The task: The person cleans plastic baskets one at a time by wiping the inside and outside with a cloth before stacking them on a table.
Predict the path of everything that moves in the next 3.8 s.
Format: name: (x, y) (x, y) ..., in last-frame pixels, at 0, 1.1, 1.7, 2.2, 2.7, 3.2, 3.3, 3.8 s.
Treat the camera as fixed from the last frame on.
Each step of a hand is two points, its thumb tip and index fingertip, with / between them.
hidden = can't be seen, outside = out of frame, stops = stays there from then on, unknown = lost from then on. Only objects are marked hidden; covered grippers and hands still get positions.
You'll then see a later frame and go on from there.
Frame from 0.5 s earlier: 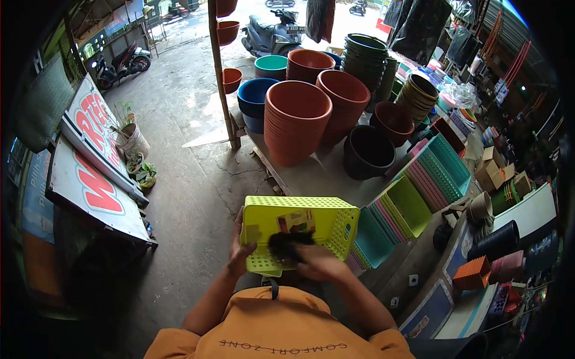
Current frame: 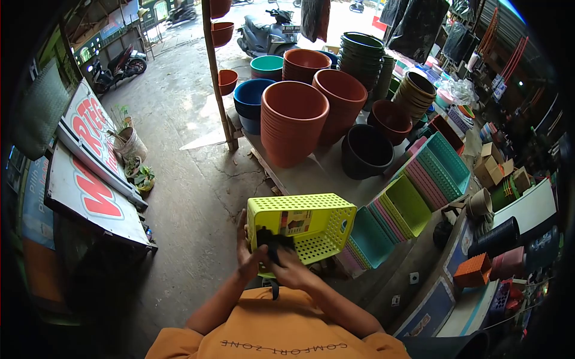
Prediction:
lime green perforated plastic basket: (299, 230) (296, 238) (282, 233) (286, 242) (301, 226) (284, 244) (288, 241) (284, 240)
dark blue wiping cloth: (275, 245) (290, 220) (287, 246) (283, 269) (268, 240) (323, 206) (334, 202) (283, 218)
left hand: (265, 247)/(245, 211) (256, 233)/(253, 214) (245, 234)/(237, 211) (269, 268)/(258, 247) (258, 240)/(261, 236) (247, 257)/(249, 252) (248, 255)/(250, 252) (266, 237)/(268, 238)
right hand: (265, 262)/(265, 248) (303, 239)/(288, 218) (284, 266)/(284, 252) (294, 277)/(276, 269) (278, 274)/(266, 243) (322, 223)/(323, 202) (326, 218)/(326, 209) (282, 241)/(281, 211)

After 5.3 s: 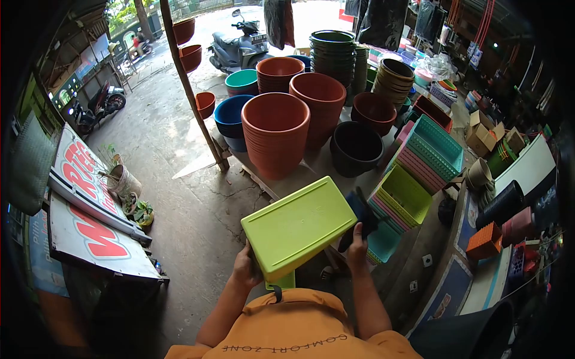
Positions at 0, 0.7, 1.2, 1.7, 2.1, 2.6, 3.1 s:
lime green perforated plastic basket: (299, 228) (300, 255) (286, 251) (288, 244) (269, 258) (303, 256) (367, 243)
dark blue wiping cloth: (359, 218) (288, 238) (332, 236) (291, 264) (297, 257) (349, 254) (402, 261)
left hand: (249, 239)/(268, 235) (250, 245)/(268, 243) (240, 247)/(259, 242) (250, 248)/(270, 243) (277, 253)/(292, 250) (272, 261)/(262, 246) (337, 237)/(334, 231)
right hand: (351, 231)/(352, 225) (281, 262)/(284, 230) (320, 257)/(331, 232) (289, 287)/(287, 262) (293, 280)/(296, 253) (341, 266)/(349, 250) (394, 261)/(394, 262)

